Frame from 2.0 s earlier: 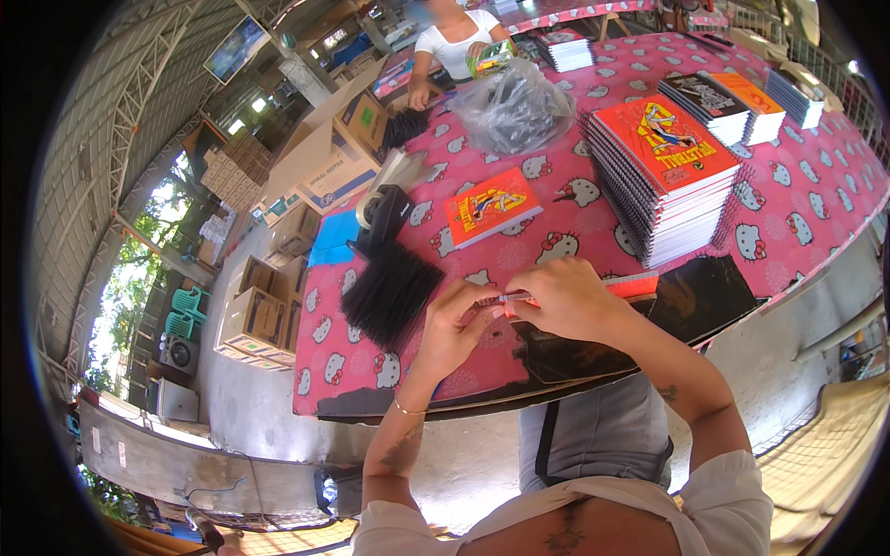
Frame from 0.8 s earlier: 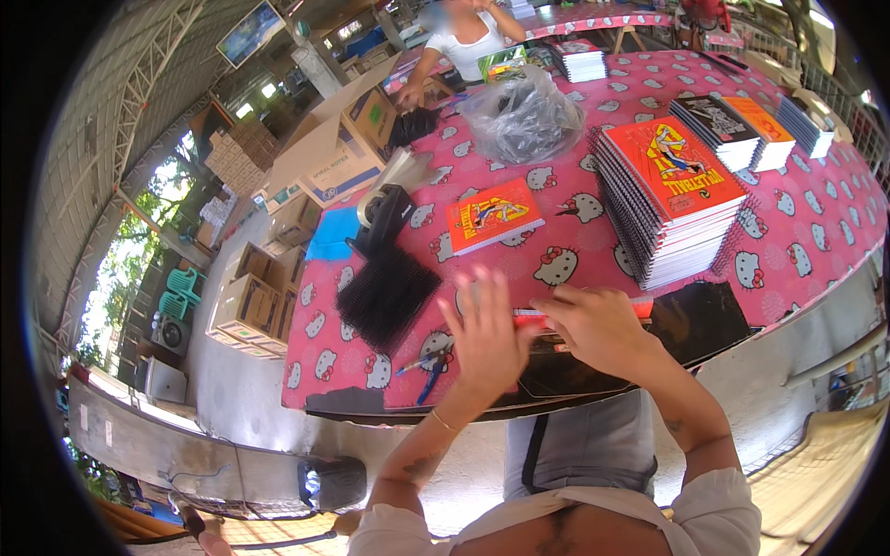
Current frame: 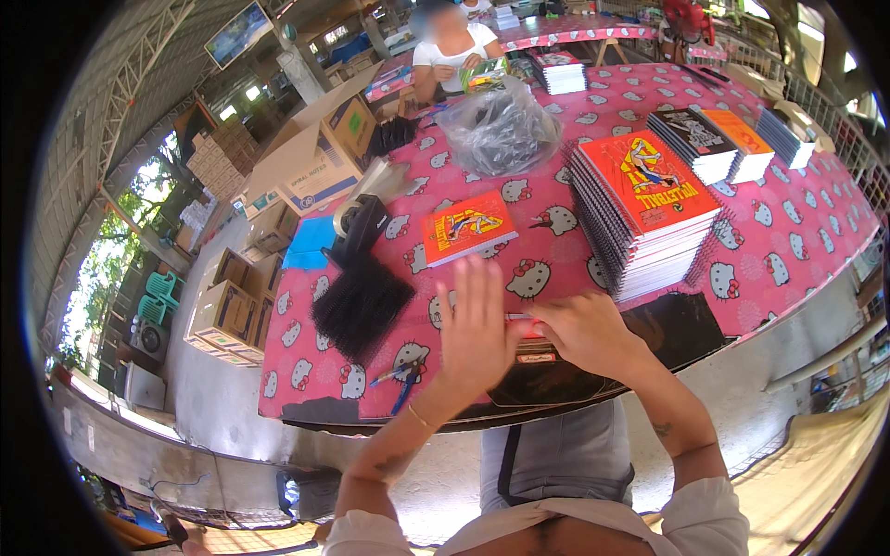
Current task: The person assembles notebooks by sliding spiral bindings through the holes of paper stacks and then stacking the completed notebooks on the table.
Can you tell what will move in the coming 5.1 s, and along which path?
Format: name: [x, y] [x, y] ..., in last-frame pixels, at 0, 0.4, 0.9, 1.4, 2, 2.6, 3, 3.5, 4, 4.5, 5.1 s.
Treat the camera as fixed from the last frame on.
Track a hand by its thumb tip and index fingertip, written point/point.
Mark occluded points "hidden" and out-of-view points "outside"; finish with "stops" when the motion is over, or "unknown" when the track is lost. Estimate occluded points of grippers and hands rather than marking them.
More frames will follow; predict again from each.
orange volleyball notebook: [542, 329] [524, 337] [515, 338] [512, 342] [492, 339] [493, 339] [508, 324] [637, 175] stops
orange volleyball notebook: [469, 227] [469, 227] [469, 227] [469, 227] [469, 227] [469, 227] [469, 227] [469, 227] [465, 224] [547, 300] [503, 339]
black spiral binding coil: [466, 325] [464, 338] [474, 332] [489, 332] [488, 330] [495, 331] [503, 302] [596, 185] stops
left hand: [526, 332]/[483, 279] [552, 401]/[532, 350] [556, 386]/[526, 333] [562, 395]/[542, 333] [565, 380]/[532, 314] [548, 339]/[542, 328] [502, 317]/[510, 298] [595, 205]/[624, 190] [467, 264]/[469, 251] [515, 265]/[530, 251] [450, 348]/[440, 320]
right hand: [540, 333]/[531, 318] [578, 334]/[573, 282] [548, 338]/[550, 320] [557, 348]/[559, 332] [543, 353]/[536, 333] [572, 335]/[567, 325] [582, 318]/[590, 296] [694, 211]/[696, 184] [789, 266]/[792, 244] [586, 340]/[590, 305] [550, 360]/[563, 318]

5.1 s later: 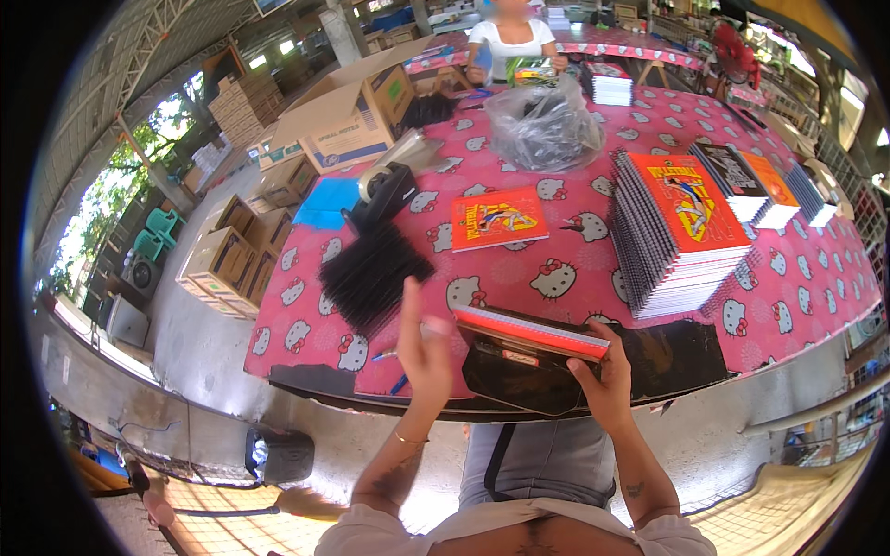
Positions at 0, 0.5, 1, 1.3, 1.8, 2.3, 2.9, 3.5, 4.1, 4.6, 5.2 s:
orange volleyball notebook: [531, 334] [578, 338] [584, 332] [585, 333] [587, 335] [587, 333] [586, 340] [567, 332] [574, 329] [547, 333] [537, 329]
black spiral binding coil: hidden hidden [439, 329] [441, 329] [445, 328] [466, 317] [489, 323] [494, 313] [534, 316] stops
left hand: [473, 333]/[468, 304] [411, 287]/[409, 278] [490, 335]/[490, 317] [483, 329]/[479, 316] [503, 328]/[504, 313] [539, 335]/[513, 282] [555, 363]/[524, 303] [562, 390]/[557, 335] [579, 352]/[571, 301] [568, 324]/[545, 254] [580, 369]/[563, 300]
right hand: [569, 363]/[587, 323] [622, 354]/[639, 314] [519, 340]/[524, 325] [517, 330]/[521, 322] [526, 333]/[526, 322] [548, 338]/[546, 320] [591, 350]/[579, 325] [577, 329]/[571, 309] [601, 345]/[604, 322] [578, 343]/[581, 328] [576, 357]/[568, 334]

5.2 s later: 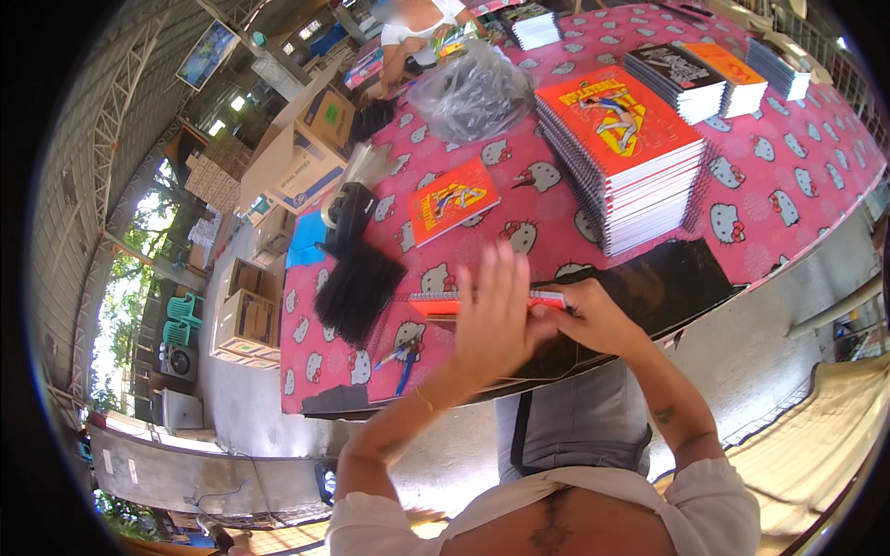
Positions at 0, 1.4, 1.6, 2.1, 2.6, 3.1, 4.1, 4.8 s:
orange volleyball notebook: [488, 304] [556, 155] [610, 80] [615, 112] stops
orange volleyball notebook: [455, 200] [455, 200] [455, 200] [455, 200] [421, 191] [532, 269] [520, 303] [523, 299]
black spiral binding coil: [483, 296] [638, 178] [660, 27] [659, 95] stops
black spiral binding coil: hidden hidden hidden hidden hidden hidden [401, 309] [404, 337]
left hand: [551, 330]/[509, 267] [569, 204]/[537, 95] [576, 32]/outside [517, 115]/[508, 105] [417, 193]/[415, 181] [530, 278]/[539, 245] [429, 303]/[426, 285] [440, 319]/[439, 321]
right hand: [540, 320]/[525, 299] [570, 303]/[613, 175] [661, 61]/[644, 24] [581, 203]/[587, 152] [575, 231]/[568, 164] [578, 301]/[577, 270] [476, 320]/[462, 288] [465, 313]/[468, 305]

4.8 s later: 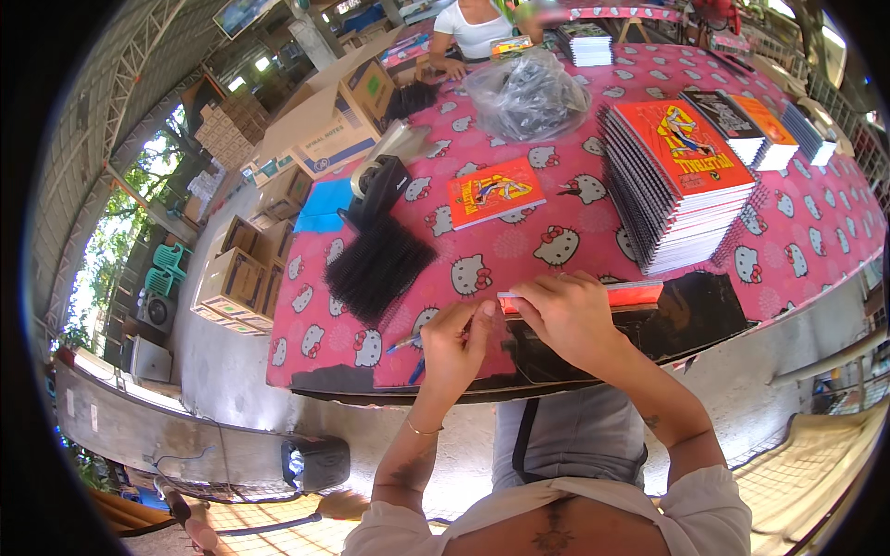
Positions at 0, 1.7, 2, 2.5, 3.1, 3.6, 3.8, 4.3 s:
orange volleyball notebook: [581, 299] [596, 297] [598, 298] [580, 297] [591, 298] [562, 299] [558, 299] [542, 297]
black spiral binding coil: [445, 320] [480, 292] [490, 293] [510, 289] [542, 287] stops
left hand: [488, 307]/[485, 309] [556, 331]/[507, 275] [564, 329]/[518, 271] [585, 342]/[543, 278] [581, 333]/[555, 267] [587, 328]/[545, 262] [591, 312]/[554, 244] [605, 338]/[572, 268]
right hand: [518, 304]/[524, 296] [566, 304]/[566, 297] [600, 303]/[591, 287] [596, 302]/[583, 288] [610, 314]/[611, 283] [584, 310]/[586, 296] [583, 311]/[584, 293] [586, 317]/[579, 295]

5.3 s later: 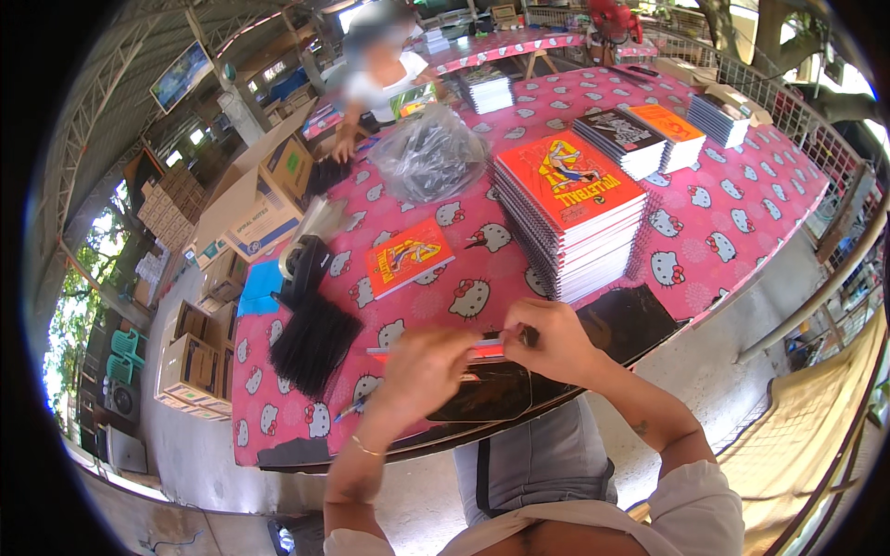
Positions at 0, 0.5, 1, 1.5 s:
orange volleyball notebook: [442, 350] [568, 174] stops
orange volleyball notebook: [409, 256] [409, 256] [403, 254] [470, 317]
black spiral binding coil: [442, 345] [526, 187] stops
left hand: [466, 349]/[469, 335] [524, 209]/[548, 198] [410, 280]/[412, 267] [439, 289]/[447, 271]
right hand: [510, 338]/[513, 327] [629, 198]/[627, 176] [713, 244]/[710, 224] [524, 335]/[524, 306]

